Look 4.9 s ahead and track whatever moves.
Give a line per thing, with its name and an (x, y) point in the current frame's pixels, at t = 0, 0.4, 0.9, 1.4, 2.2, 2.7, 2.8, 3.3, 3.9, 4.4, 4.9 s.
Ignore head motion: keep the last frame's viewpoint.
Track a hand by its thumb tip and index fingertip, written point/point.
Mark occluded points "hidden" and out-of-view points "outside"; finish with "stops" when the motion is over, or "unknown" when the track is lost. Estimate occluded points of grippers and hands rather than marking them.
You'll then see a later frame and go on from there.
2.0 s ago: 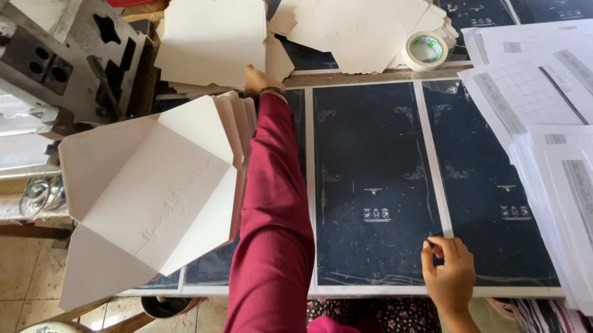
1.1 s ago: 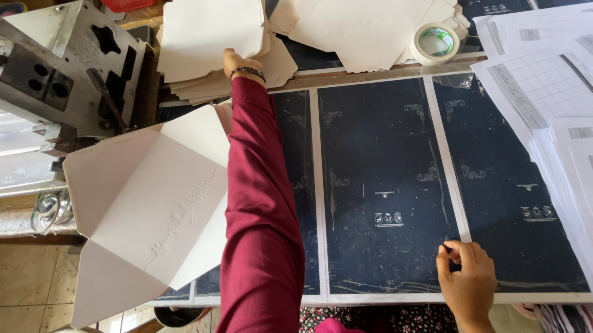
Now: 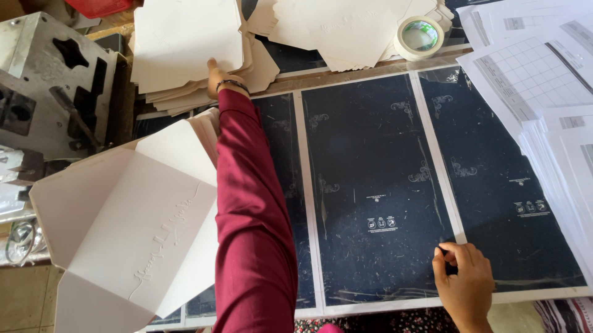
stack of cream envelope blanks: (188, 43) (192, 37) (235, 25) (433, 265) (487, 292) (513, 319) outside outside outside outside outside
left hand: (208, 60)/(218, 77) (215, 46)/(207, 53) (243, 62)/(226, 52) (346, 301)/(342, 242) (361, 280)/(333, 223) (396, 297)/(360, 214) (394, 291)/(361, 223) (403, 305)/(397, 271) (401, 305)/(382, 252) (409, 311)/(390, 265) (412, 317)/(354, 249)
right hand: (441, 257)/(442, 253) (441, 257)/(442, 253) (440, 251)/(443, 249) (520, 277)/(497, 246) (546, 306)/(590, 250) (580, 300)/outside outside outside outside outside/(569, 304) (480, 299)/(523, 228)

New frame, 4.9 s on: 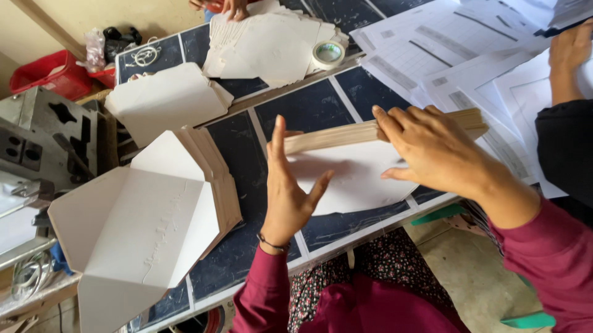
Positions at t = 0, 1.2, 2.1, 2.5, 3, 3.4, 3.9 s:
stack of cream envelope blanks: (371, 162) (342, 173) (344, 172) (346, 188) (346, 188) (341, 185) (345, 183)
left hand: (331, 179)/(279, 133) (275, 189)/(252, 168) (291, 186)/(271, 173) (282, 198)/(264, 182) (263, 197)/(273, 186) (267, 193)/(270, 176) (253, 196)/(243, 180)
right hand: (386, 181)/(381, 121) (399, 192)/(406, 160) (389, 210)/(404, 184) (392, 217)/(404, 187) (407, 197)/(421, 161) (395, 194)/(407, 161) (394, 211)/(399, 188)

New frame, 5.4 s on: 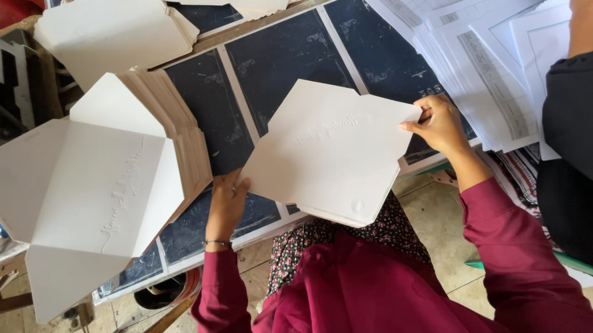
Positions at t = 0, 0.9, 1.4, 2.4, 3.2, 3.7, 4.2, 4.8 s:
stack of cream envelope blanks: (329, 151) (323, 152) (323, 153) (322, 149) (319, 155) (316, 154) stops
left hand: (249, 185)/(240, 175) (370, 152)/(374, 129) (367, 153)/(372, 130) (342, 127)/(336, 104) (360, 150)/(369, 133) (356, 143)/(359, 128) (356, 145)/(379, 132) (358, 149)/(369, 129)
right hand: (403, 131)/(415, 107) (405, 134)/(416, 114) (405, 134)/(419, 111) (344, 134)/(346, 102) (396, 127)/(414, 109) (370, 123)/(353, 104) (389, 131)/(409, 109) (400, 100)/(401, 98)

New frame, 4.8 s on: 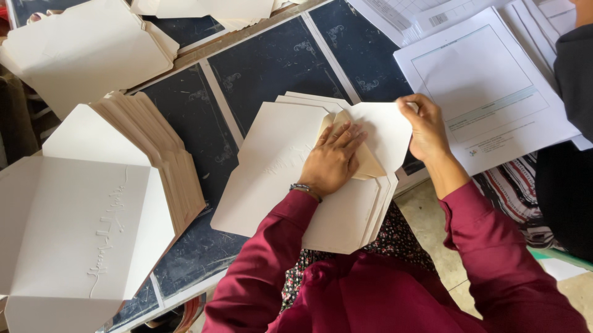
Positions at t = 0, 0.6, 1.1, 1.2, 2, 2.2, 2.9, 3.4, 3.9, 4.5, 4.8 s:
stack of cream envelope blanks: (311, 171) (310, 171) (313, 173) (308, 176) (310, 173) (310, 177) (302, 178) (297, 176) stops
left hand: (356, 162)/(366, 140) (341, 145)/(344, 123) (365, 156)/(372, 145) (356, 157)/(361, 144) (333, 147)/(336, 112) (338, 144)/(341, 115) (357, 160)/(360, 150) (353, 161)/(364, 138) (340, 142)/(347, 116) (360, 164)/(364, 144) (358, 165)/(363, 142)
right hand: (396, 109)/(397, 106) (336, 154)/(343, 122) (390, 142)/(408, 119) (390, 141)/(409, 118) (352, 150)/(348, 115) (325, 165)/(336, 123) (390, 140)/(408, 119) (399, 109)/(369, 103) (342, 141)/(341, 122) (391, 139)/(410, 120) (404, 104)/(398, 105)

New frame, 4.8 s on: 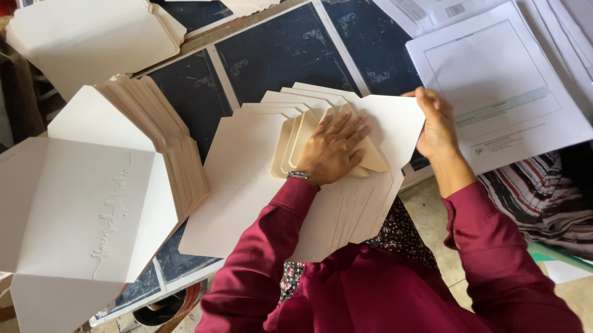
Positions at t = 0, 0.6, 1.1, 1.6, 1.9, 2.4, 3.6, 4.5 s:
left hand: (364, 158)/(371, 134) (345, 139)/(350, 108) (382, 152)/(383, 137) (364, 160)/(374, 137) (359, 148)/(368, 125) (365, 152)/(383, 135) (346, 131)/(340, 103) (371, 161)/(374, 144)
right hand: (414, 96)/(409, 98) (335, 152)/(344, 120) (396, 132)/(418, 112) (407, 102)/(405, 99) (385, 124)/(365, 102) (392, 125)/(407, 102) (349, 152)/(353, 114) (399, 136)/(420, 115)

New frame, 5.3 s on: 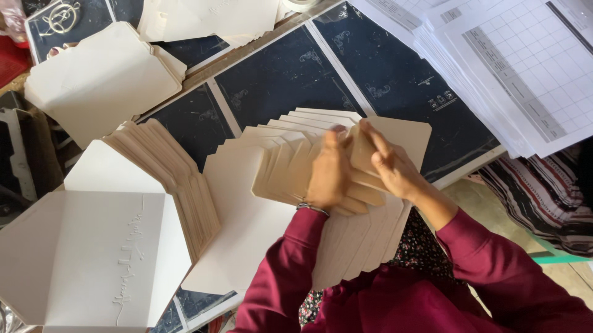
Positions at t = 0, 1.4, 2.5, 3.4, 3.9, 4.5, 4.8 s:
left hand: (350, 158)/(358, 136) (376, 176)/(380, 154) (393, 171)/(388, 159) (378, 178)/(383, 155) (358, 172)/(349, 137) (362, 167)/(361, 150) (373, 170)/(389, 156)
right hand: (369, 164)/(360, 129) (414, 107)/(398, 117) (401, 147)/(419, 127) (423, 114)/(383, 113) (348, 185)/(356, 132) (366, 148)/(371, 106) (399, 148)/(419, 117)

